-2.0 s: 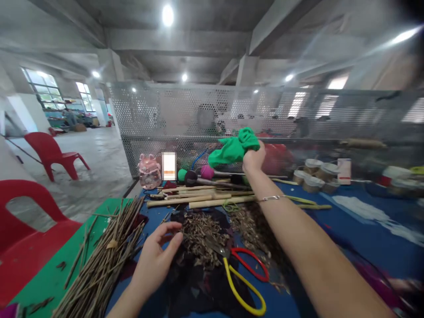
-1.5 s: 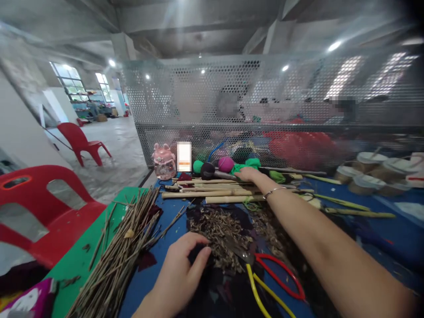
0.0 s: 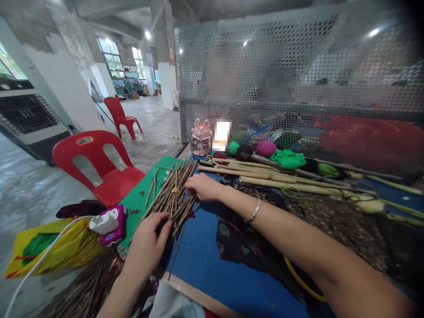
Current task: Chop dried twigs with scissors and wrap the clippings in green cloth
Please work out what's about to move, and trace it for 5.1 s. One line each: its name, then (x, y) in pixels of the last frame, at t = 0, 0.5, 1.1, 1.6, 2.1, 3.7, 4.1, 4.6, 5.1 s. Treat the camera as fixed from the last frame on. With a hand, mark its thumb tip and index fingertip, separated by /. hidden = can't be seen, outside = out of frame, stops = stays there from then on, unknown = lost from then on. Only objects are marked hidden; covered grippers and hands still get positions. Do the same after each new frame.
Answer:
red and yellow scissors: (299, 278) (299, 278) (299, 278) (299, 278) (299, 278) (299, 278) (300, 259) (350, 292) (238, 267)
bundle of dried twigs: (172, 198) (173, 199) (172, 199) (163, 203) (172, 203) (201, 216) (201, 213) (204, 219) (205, 220)
left hand: (170, 222)/(171, 217) (166, 224)/(166, 213) (174, 222)/(176, 212) (152, 209)/(144, 196) (162, 210)/(155, 197) (199, 207)/(190, 203) (206, 199)/(201, 198) (209, 205)/(206, 195) (204, 207)/(205, 193)
right hand: (196, 192)/(191, 195) (188, 198)/(186, 200) (206, 180)/(203, 181) (201, 189)/(201, 190) (190, 187)/(191, 189) (278, 245)/(282, 247) (312, 272)/(298, 238) (332, 302)/(303, 253) (230, 230)/(215, 241)

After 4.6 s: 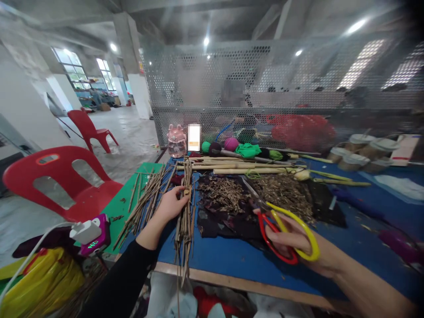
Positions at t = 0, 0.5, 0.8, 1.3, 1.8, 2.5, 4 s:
red and yellow scissors: (278, 225) (213, 234) (203, 224) (202, 218) (296, 252) (329, 248) (329, 248)
bundle of dried twigs: (185, 210) (187, 211) (186, 211) (186, 212) (184, 211) (183, 209) (184, 197)
left hand: (188, 197)/(186, 189) (184, 199)/(184, 188) (185, 201)/(186, 189) (184, 201)/(184, 190) (173, 192)/(170, 177) (185, 191)/(186, 188) (174, 183)/(176, 185)
right hand: (270, 235)/(256, 213) (204, 209)/(195, 223) (196, 200)/(192, 215) (191, 200)/(190, 212) (275, 243)/(272, 227) (242, 216)/(236, 209) (176, 190)/(178, 182)

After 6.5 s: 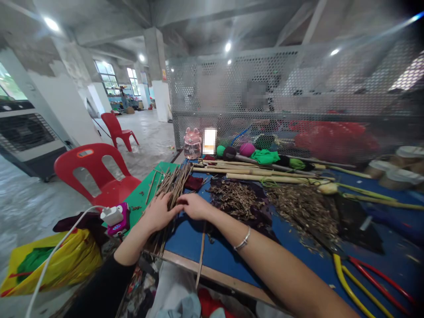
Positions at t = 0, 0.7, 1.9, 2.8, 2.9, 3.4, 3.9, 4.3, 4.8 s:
long thin twig: hidden hidden (208, 206) (232, 217) (242, 216) (283, 230) (279, 234) (268, 232) (259, 233)
thin pale twig: hidden hidden hidden (202, 191) (212, 185) (262, 174) (255, 192) (246, 204) (253, 165)
flat tan stick: (201, 254) (201, 254) (201, 254) (201, 254) (201, 254) (206, 224) hidden hidden hidden
left hand: (180, 206)/(175, 194) (167, 196)/(166, 203) (175, 202)/(171, 185) (168, 200)/(174, 195) (164, 204)/(174, 197) (204, 247)/(205, 235) (209, 206)/(203, 197) (248, 191)/(247, 194) (269, 212)/(266, 210)
right hand: (184, 203)/(179, 200) (187, 190)/(183, 188) (180, 185)/(181, 189) (205, 192)/(206, 192) (215, 192)/(217, 190) (262, 191)/(264, 189) (259, 198)/(260, 196) (252, 203)/(252, 201) (254, 182)/(250, 185)

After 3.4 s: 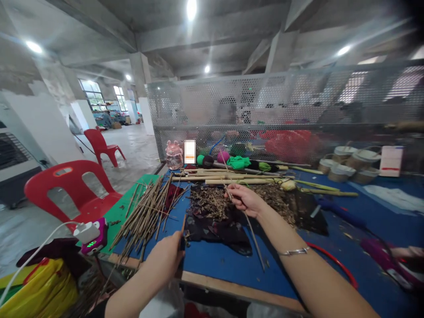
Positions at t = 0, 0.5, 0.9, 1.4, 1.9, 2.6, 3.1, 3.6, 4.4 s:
long thin twig: (250, 225) (247, 230) (240, 229) (228, 230) (214, 199) (214, 198) (214, 198) hidden hidden
thin pale twig: (228, 177) (223, 193) (218, 205) (218, 170) hidden hidden hidden hidden hidden
left hand: (180, 251)/(183, 239) (182, 210)/(179, 202) (220, 194)/(220, 197) (231, 209)/(231, 208) (170, 213)/(163, 205) (321, 264)/(311, 249) (161, 223)/(167, 217) (224, 196)/(223, 193) (199, 214)/(198, 198)
right hand: (229, 192)/(231, 190) (225, 198)/(228, 197) (221, 203)/(223, 202) (220, 184)/(218, 187) (227, 197)/(225, 199) (221, 181)/(218, 179) (224, 207)/(223, 205) (221, 204)/(218, 201) (228, 193)/(230, 197)

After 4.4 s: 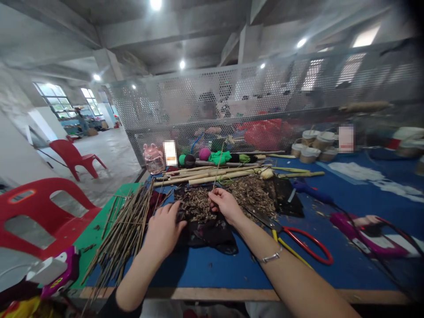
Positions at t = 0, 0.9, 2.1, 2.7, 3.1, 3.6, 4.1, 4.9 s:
red and yellow scissors: (291, 240) (291, 240) (291, 240) (291, 240) (291, 240) (291, 240) (287, 244) (302, 246)
long thin twig: hidden hidden (198, 202) (204, 198) (200, 212) (204, 219) (194, 232) (199, 240)
left hand: (181, 222)/(178, 204) (152, 232)/(151, 225) (197, 199)/(198, 206) (192, 195)/(191, 190) (172, 185)/(183, 188) (196, 198)/(198, 191) (198, 210)/(199, 209) (202, 216)/(199, 224)
right hand: (208, 194)/(212, 197) (205, 197)/(209, 201) (200, 207)/(201, 211) (206, 204)/(208, 211) (217, 226)/(215, 230) (206, 227)/(208, 233) (291, 248)/(282, 227) (299, 249)/(279, 227)

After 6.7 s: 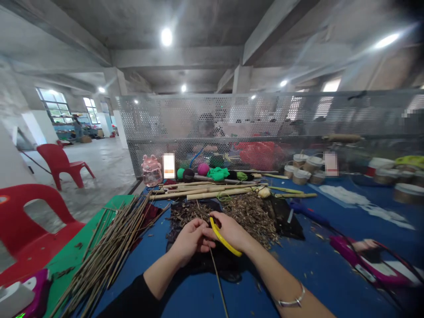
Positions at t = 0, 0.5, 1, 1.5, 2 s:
red and yellow scissors: (222, 234) (219, 238) (221, 237) (217, 240) (216, 240)
long thin twig: (212, 256) (212, 265) (213, 278) (219, 282) (216, 282)

